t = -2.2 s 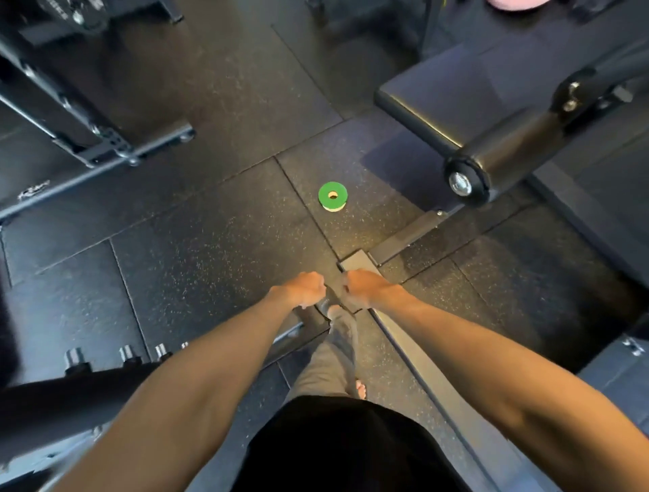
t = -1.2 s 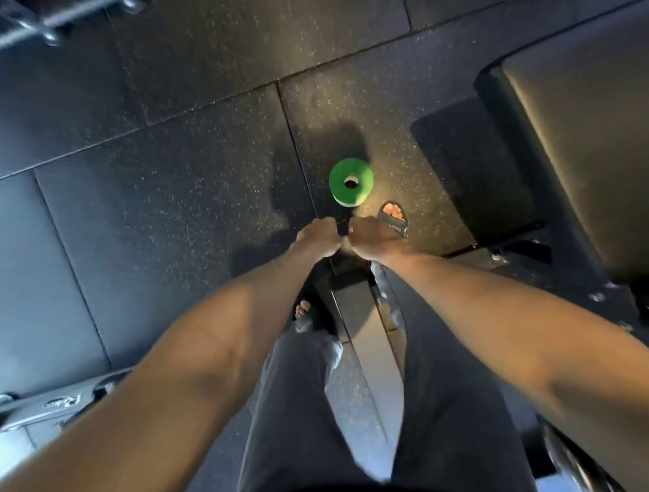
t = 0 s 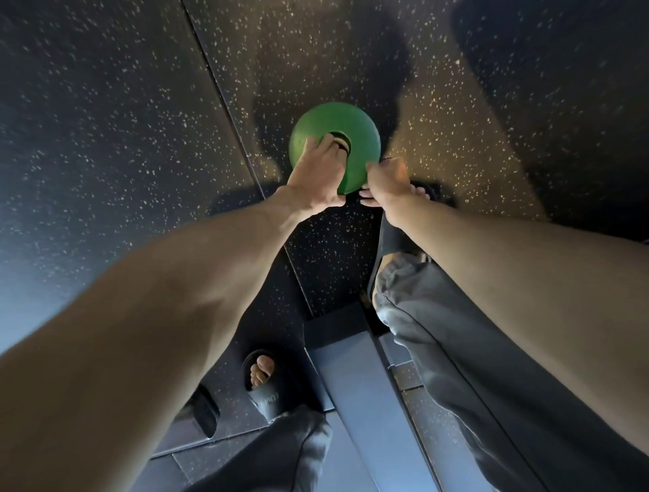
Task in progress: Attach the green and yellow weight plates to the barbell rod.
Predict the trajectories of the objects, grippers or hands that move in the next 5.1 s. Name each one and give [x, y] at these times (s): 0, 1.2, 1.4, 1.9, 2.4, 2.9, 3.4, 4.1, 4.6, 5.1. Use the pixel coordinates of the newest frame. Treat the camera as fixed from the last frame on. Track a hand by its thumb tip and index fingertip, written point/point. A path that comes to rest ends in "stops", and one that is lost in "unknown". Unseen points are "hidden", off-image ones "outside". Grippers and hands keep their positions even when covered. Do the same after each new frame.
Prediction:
stacked green and yellow weight plates: [336, 146] hidden hidden hidden hidden hidden hidden hidden outside outside

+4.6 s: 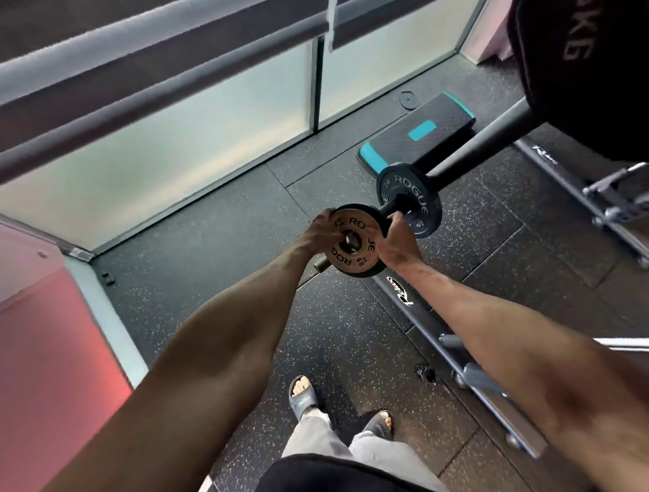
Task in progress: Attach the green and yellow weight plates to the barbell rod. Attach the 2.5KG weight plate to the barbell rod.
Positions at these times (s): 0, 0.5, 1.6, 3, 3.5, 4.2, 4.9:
stacked green and yellow weight plates: [354, 240] [356, 236] [381, 230] [417, 206] [412, 198] stops
black 2.5KG weight plate: [598, 66] [598, 66] [598, 66] [598, 66] [598, 66] outside outside
left hand: [344, 235]/[339, 216] [343, 223]/[343, 213] [370, 205]/[369, 211] [411, 167]/[412, 172] outside outside outside
right hand: [364, 227]/[384, 225] [364, 226]/[383, 216] [388, 222]/[373, 237] [426, 199]/[419, 216] outside/[450, 32] unknown

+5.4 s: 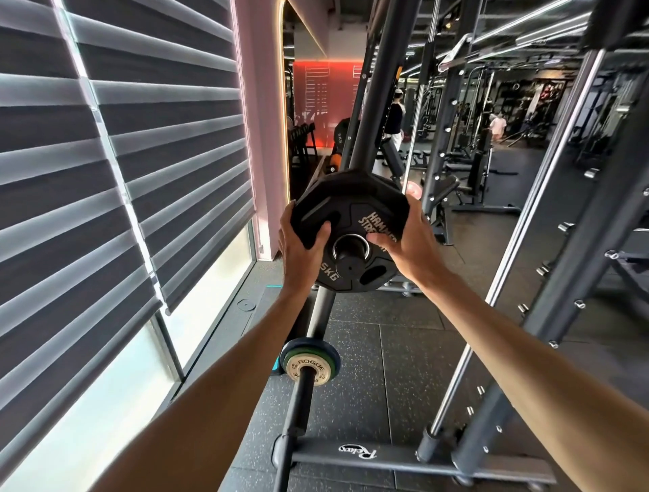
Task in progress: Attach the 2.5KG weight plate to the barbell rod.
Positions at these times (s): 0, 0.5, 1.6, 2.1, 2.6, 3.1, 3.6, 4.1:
left hand: [329, 224]/[297, 204] [328, 224]/[301, 207] [203, 268]/[201, 272] [146, 284]/[146, 286] [178, 261]/[177, 263] [224, 231]/[224, 233] [258, 195]/[259, 197] [292, 168]/[292, 170]
right hand: [364, 231]/[390, 199] [366, 233]/[397, 204] [210, 253]/[221, 253] [151, 282]/[164, 279] [190, 255]/[196, 257] [233, 230]/[237, 232] [262, 195]/[265, 198] [296, 169]/[297, 167]

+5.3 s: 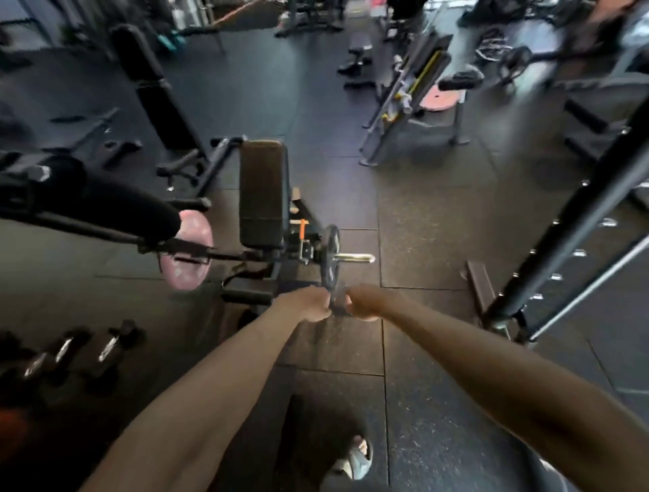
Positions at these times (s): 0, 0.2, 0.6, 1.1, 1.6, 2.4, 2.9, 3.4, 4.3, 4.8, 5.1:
left hand: [327, 304]/[315, 307] [355, 259]/[347, 260] [508, 183]/[510, 179] outside outside outside outside outside outside outside outside/[647, 488]
right hand: [349, 306]/[347, 300] [372, 271]/[376, 268] [512, 194]/[523, 196] outside unknown

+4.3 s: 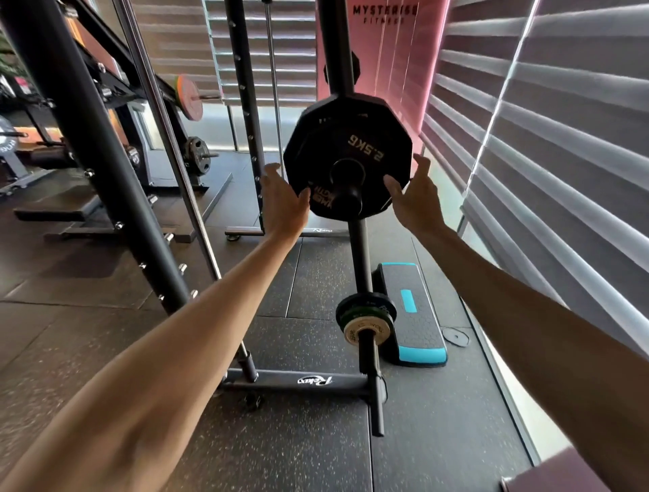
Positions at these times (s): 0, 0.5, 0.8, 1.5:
stacked green and yellow weight plates: [366, 327] [371, 322] [366, 327] [366, 311]
left hand: [310, 187]/[284, 173] [361, 328]/[354, 329] [360, 339]/[356, 344] [367, 312]/[366, 314]
right hand: [386, 178]/[411, 161] [388, 333]/[401, 335] [376, 330]/[381, 350] [372, 309]/[372, 321]

